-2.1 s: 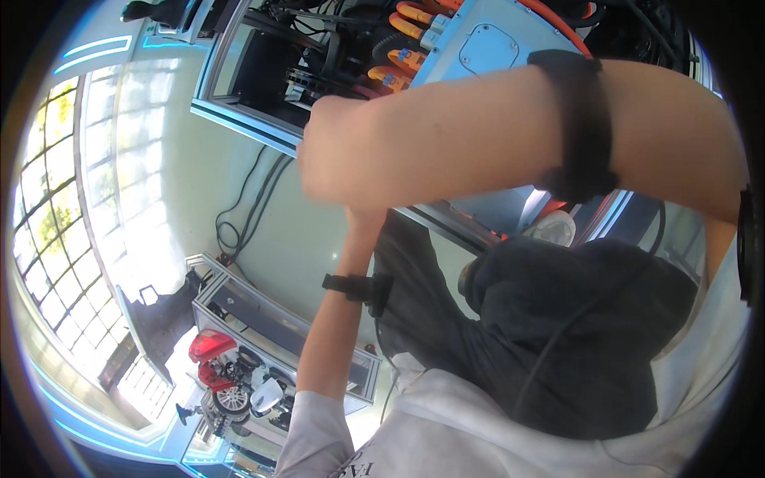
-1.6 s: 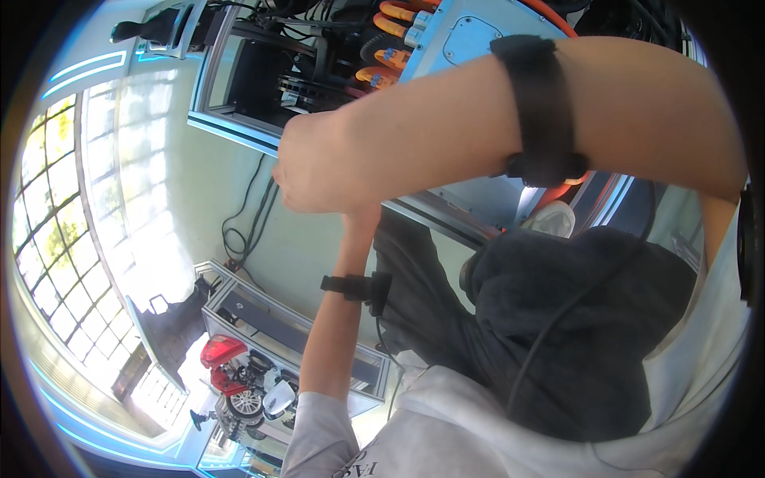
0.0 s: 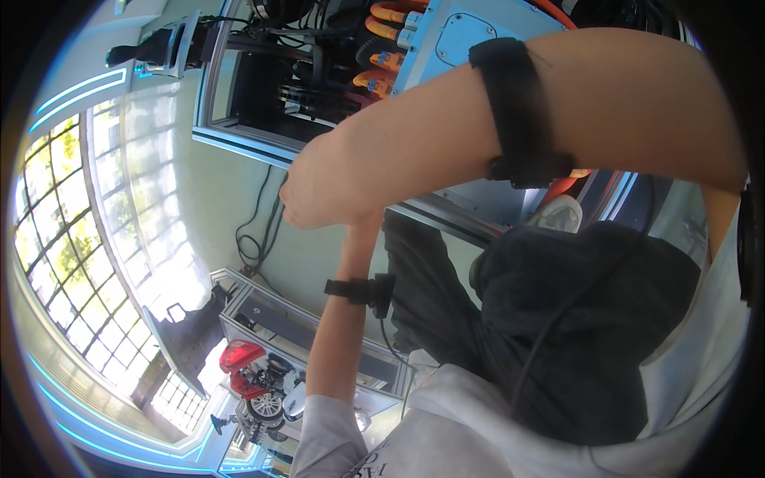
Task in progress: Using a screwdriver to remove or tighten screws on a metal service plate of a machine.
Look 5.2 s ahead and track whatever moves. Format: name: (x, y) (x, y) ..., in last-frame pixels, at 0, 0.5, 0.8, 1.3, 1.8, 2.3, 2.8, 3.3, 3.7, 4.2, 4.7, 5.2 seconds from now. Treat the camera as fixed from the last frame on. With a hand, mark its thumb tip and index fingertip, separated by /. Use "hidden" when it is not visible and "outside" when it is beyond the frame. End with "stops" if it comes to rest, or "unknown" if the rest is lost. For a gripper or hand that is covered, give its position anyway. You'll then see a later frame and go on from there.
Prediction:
green-handled screwdriver: hidden hidden (342, 48) (382, 115) (383, 114) (379, 131) (422, 121) (454, 103) (485, 98) (418, 99) (366, 154) (327, 169)
small metal screw: hidden (368, 184) (476, 114) hidden hidden hidden hidden hidden hidden hidden hidden hidden
left hand: (385, 174)/(376, 160) (383, 167)/(373, 164) (471, 122)/(466, 111) (409, 157)/(396, 148) (399, 152)/(388, 133) (400, 151)/(390, 135) (433, 129)/(425, 125) (480, 113)/(472, 104) (489, 96)/(483, 89) (435, 79)/(443, 92) (413, 140)/(389, 117) (384, 159)/(383, 141)
right hand: (337, 200)/(319, 200) (345, 153)/(331, 128) (367, 38)/(378, 11) (396, 103)/(381, 68) (369, 115)/(361, 86) (373, 141)/(350, 120) (428, 132)/(444, 123) (443, 142)/(454, 137) (477, 115)/(491, 102) (384, 115)/(411, 84) (371, 161)/(364, 129) (344, 169)/(340, 137)

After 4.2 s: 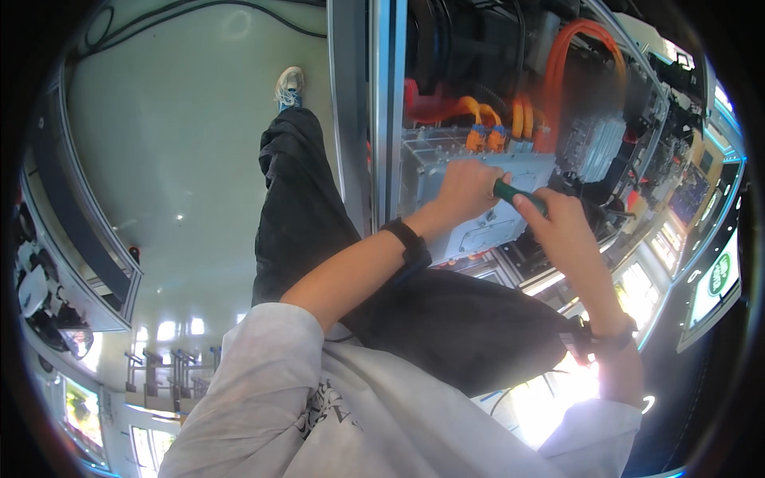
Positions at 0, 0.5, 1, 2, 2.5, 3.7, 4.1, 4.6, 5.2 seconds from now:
green-handled screwdriver: (503, 190) (479, 191) (477, 178) (494, 185) (493, 185) hidden (511, 199) (511, 203) (497, 207)
left hand: (508, 185)/(495, 187) (495, 217)/(503, 193) (455, 184)/(472, 180) (458, 176)/(467, 177) (497, 159)/(494, 150) (516, 163)/(510, 169) (503, 197)/(492, 196) (510, 208)/(511, 195) (513, 200)/(515, 187)
right hand: (517, 204)/(531, 207) (483, 205)/(500, 185) (498, 212)/(501, 177) (533, 220)/(528, 180) (520, 216)/(516, 178) (515, 200)/(526, 174) (521, 209)/(523, 195) (517, 215)/(514, 202) (519, 196)/(513, 200)

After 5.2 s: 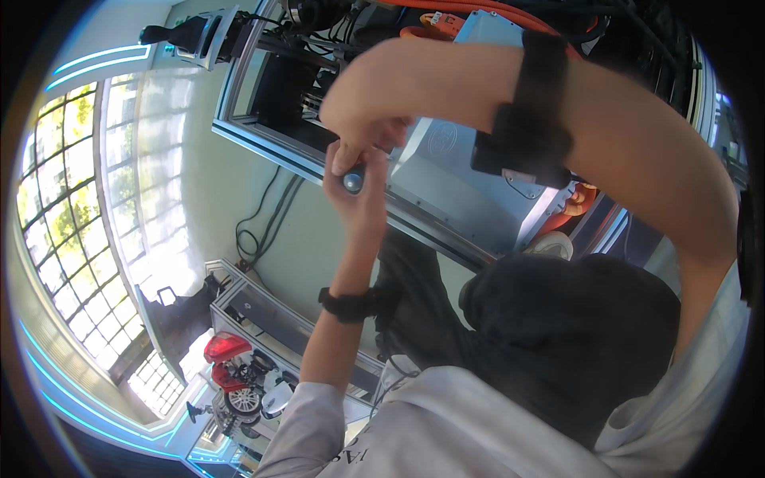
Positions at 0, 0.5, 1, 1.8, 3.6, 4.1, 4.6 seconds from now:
left hand: (376, 148)/(365, 141) (367, 171)/(364, 157) (369, 166)/(362, 164) (363, 172)/(354, 151) (347, 174)/(325, 148) (357, 170)/(345, 157) (382, 168)/(376, 162)
right hand: (347, 154)/(382, 145) (343, 180)/(321, 165) (354, 160)/(323, 153) (334, 187)/(314, 172) unknown

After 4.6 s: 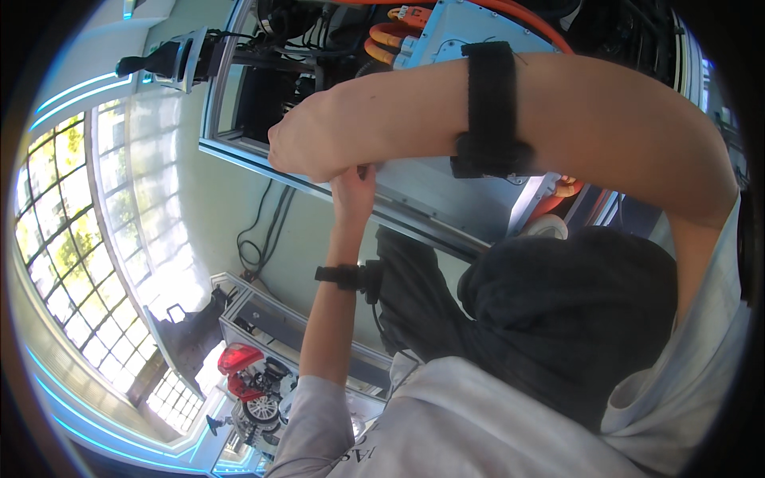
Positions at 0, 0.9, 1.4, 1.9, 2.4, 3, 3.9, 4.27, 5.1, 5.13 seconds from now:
green-handled screwdriver: hidden hidden hidden hidden (404, 105) (401, 96) (372, 114) (368, 117) hidden hidden
left hand: (375, 166)/(369, 161) (373, 164)/(353, 142) (370, 167)/(359, 145) (358, 165)/(352, 166) (345, 165)/(335, 172) (347, 162)/(338, 172) (361, 162)/(351, 172) (361, 168)/(352, 176) (356, 166)/(346, 179) (355, 165)/(346, 180)
right hand: (328, 169)/(319, 152) (334, 182)/(308, 174) (323, 182)/(304, 176) (302, 134)/(277, 127) (421, 97)/(391, 82) (383, 85)/(387, 80) (377, 79)/(371, 73) (359, 79)/(355, 72) (403, 98)/(397, 91) (405, 99)/(397, 92)

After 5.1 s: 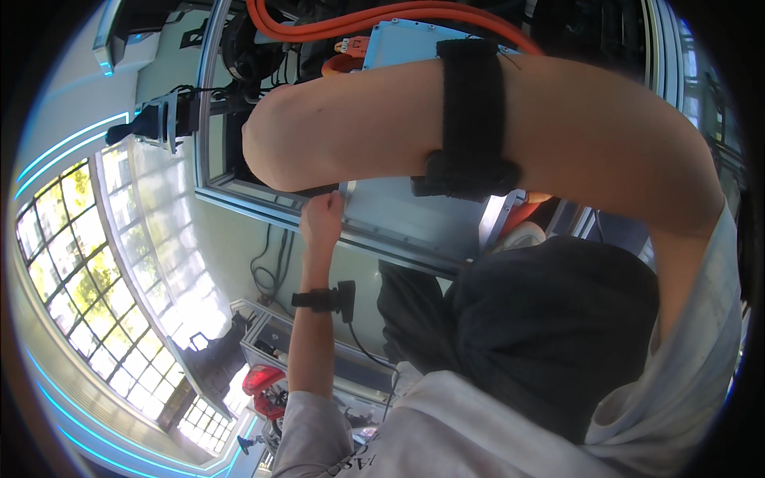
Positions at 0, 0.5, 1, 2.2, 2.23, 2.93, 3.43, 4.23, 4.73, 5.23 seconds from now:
green-handled screwdriver: hidden hidden hidden (408, 149) (406, 149) (391, 155) (392, 147) (397, 157) (399, 162) (372, 170)
left hand: (341, 194)/(335, 208) (339, 194)/(331, 204) (350, 190)/(346, 195) (442, 181)/(408, 144) (441, 180)/(406, 145) (425, 180)/(389, 149) (424, 177)/(388, 145) (424, 177)/(401, 147) (421, 179)/(403, 146) (395, 195)/(393, 181)
right hand: (354, 140)/(348, 132) (344, 147)/(336, 139) (338, 140)/(331, 132) (409, 163)/(396, 137) (407, 163)/(394, 138) (392, 168)/(382, 145) (389, 157)/(392, 135) (382, 176)/(398, 177) (382, 163)/(400, 180) (365, 174)/(380, 185)

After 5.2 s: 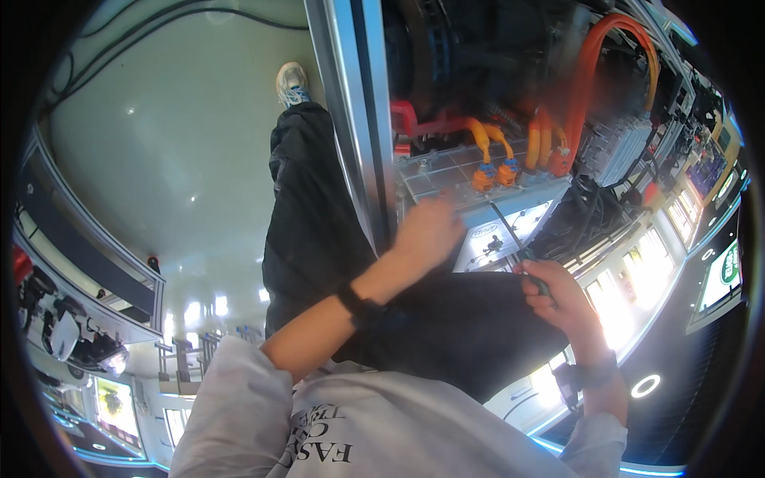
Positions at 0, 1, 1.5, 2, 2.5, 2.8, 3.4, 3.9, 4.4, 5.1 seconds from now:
green-handled screwdriver: (524, 251) (525, 246) (526, 247) (527, 243) (528, 250) (523, 245) (516, 237) (508, 229) (505, 237) hidden
left hand: (459, 221)/(452, 193) (478, 192)/(480, 180) (489, 217)/(515, 205) (515, 246)/(519, 235) (517, 252)/(519, 245) (515, 247)/(519, 242) (518, 294)/(533, 278) (513, 301)/(525, 289) (514, 294)/(521, 285) (496, 260)/(498, 250)
right hand: (531, 263)/(523, 273) (521, 256)/(519, 265) (522, 263)/(522, 266) (531, 259)/(529, 268) (523, 276)/(533, 286) (525, 268)/(532, 264) (544, 278)/(571, 250) (560, 264)/(550, 250) (531, 273)/(530, 260) (505, 286)/(510, 263)

